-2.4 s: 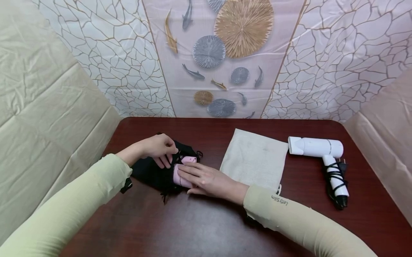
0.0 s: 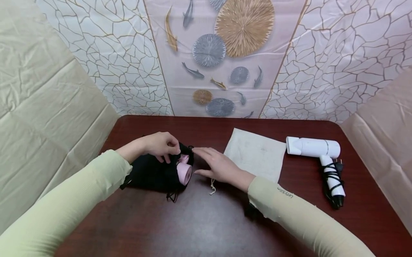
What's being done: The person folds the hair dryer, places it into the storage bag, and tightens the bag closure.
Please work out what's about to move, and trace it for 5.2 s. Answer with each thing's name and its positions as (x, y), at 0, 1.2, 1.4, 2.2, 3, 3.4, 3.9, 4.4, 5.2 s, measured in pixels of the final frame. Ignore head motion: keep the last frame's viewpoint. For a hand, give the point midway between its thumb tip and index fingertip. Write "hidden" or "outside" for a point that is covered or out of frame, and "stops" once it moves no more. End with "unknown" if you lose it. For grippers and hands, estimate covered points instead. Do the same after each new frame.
pink hair dryer: (183, 171) (176, 172) (174, 173) (173, 173) (167, 167) (165, 164) (163, 167) stops
black drawstring bag: (154, 171) (152, 161) (150, 158) (149, 152) (157, 142) (162, 142) stops
left hand: (183, 153) (183, 159) (181, 160) (178, 164) (170, 158) (166, 156) (161, 163) (148, 176) (146, 176)
right hand: (197, 161) (185, 154) (184, 156) (191, 153) (192, 153) (191, 155) (195, 158) (195, 158) (199, 160)

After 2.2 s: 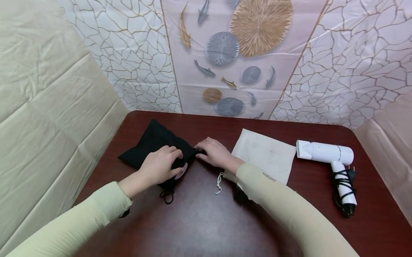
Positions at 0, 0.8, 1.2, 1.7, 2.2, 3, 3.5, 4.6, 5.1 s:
pink hair dryer: (181, 171) (175, 164) (172, 161) (171, 164) (171, 164) (171, 164) (168, 159) hidden hidden
black drawstring bag: (158, 148) (166, 139) (171, 140) (171, 141) (171, 141) (173, 142) (173, 139) (177, 136) (179, 138)
left hand: (186, 163) (178, 156) (175, 153) (169, 160) (156, 172) (154, 172) (145, 157) (124, 140) (133, 134)
right hand: (199, 152) (200, 151) (199, 154) (203, 157) (203, 157) (207, 159) (213, 150) (239, 151) (237, 155)

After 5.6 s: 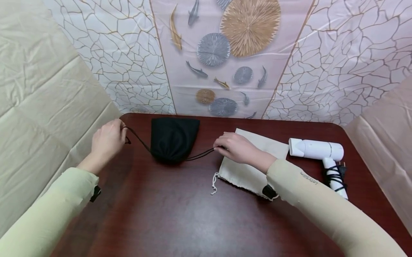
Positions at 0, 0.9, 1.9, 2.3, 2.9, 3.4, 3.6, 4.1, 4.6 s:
left hand: (129, 128) (147, 136) (177, 136) (197, 139) (218, 149) (226, 156) (227, 158) (227, 161) unknown
right hand: (219, 149) (203, 141) (235, 147) (254, 149) (291, 155) (330, 163) (336, 167) (333, 167) (341, 170)

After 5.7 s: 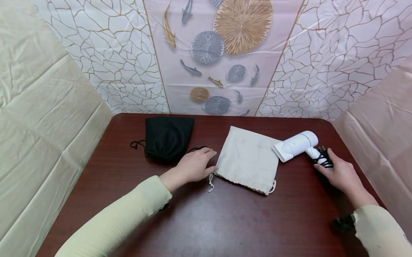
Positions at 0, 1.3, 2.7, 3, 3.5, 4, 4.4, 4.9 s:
white hair dryer with black cord: (307, 148) (273, 145) (222, 164) (215, 168) (211, 172) (213, 174) (216, 173) (218, 174)
left hand: (221, 159) (222, 156) (198, 168) (192, 174) (190, 182) (200, 181) (211, 180) (215, 184)
right hand: (324, 155) (293, 147) (242, 158) (233, 161) (228, 162) (233, 162) (246, 163) (250, 163)

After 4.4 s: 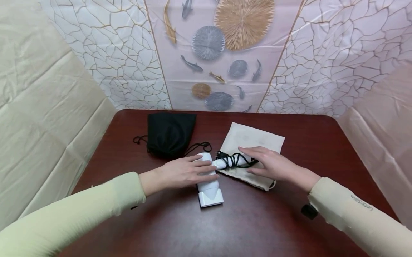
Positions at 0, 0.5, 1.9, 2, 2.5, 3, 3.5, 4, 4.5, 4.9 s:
white hair dryer with black cord: (216, 169) (217, 170) (215, 170) (214, 170) (204, 167) (204, 164) (199, 160) (200, 161) (202, 157) (202, 156)
left hand: (211, 176) (215, 179) (218, 185) (216, 185) (207, 180) (208, 177) (203, 174) (203, 173) (205, 168) (207, 165)
right hand: (247, 159) (251, 159) (239, 150) (236, 148) (224, 140) (216, 134) (216, 137) (218, 142) (218, 140) (220, 137)

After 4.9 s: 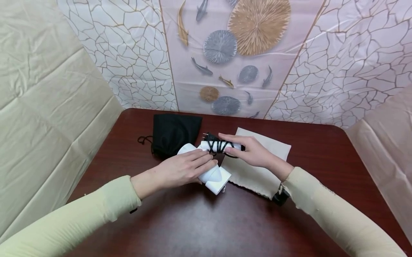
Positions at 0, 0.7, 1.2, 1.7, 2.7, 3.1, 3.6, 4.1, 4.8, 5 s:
white hair dryer with black cord: (209, 160) (208, 157) (206, 161) (202, 171) (197, 180) (197, 180) (196, 181) (197, 181) stops
cream drawstring bag: (257, 162) (257, 162) (257, 162) (257, 162) (258, 158) (262, 155) (260, 153) (260, 152) (257, 150) (257, 149)
left hand: (213, 170) (215, 165) (215, 168) (211, 176) (206, 184) (205, 185) (186, 188) (187, 192) (192, 192) (193, 190)
right hand: (227, 142) (226, 144) (222, 148) (228, 153) (250, 181) (254, 175) (257, 167) (258, 157) (255, 153) (253, 151)

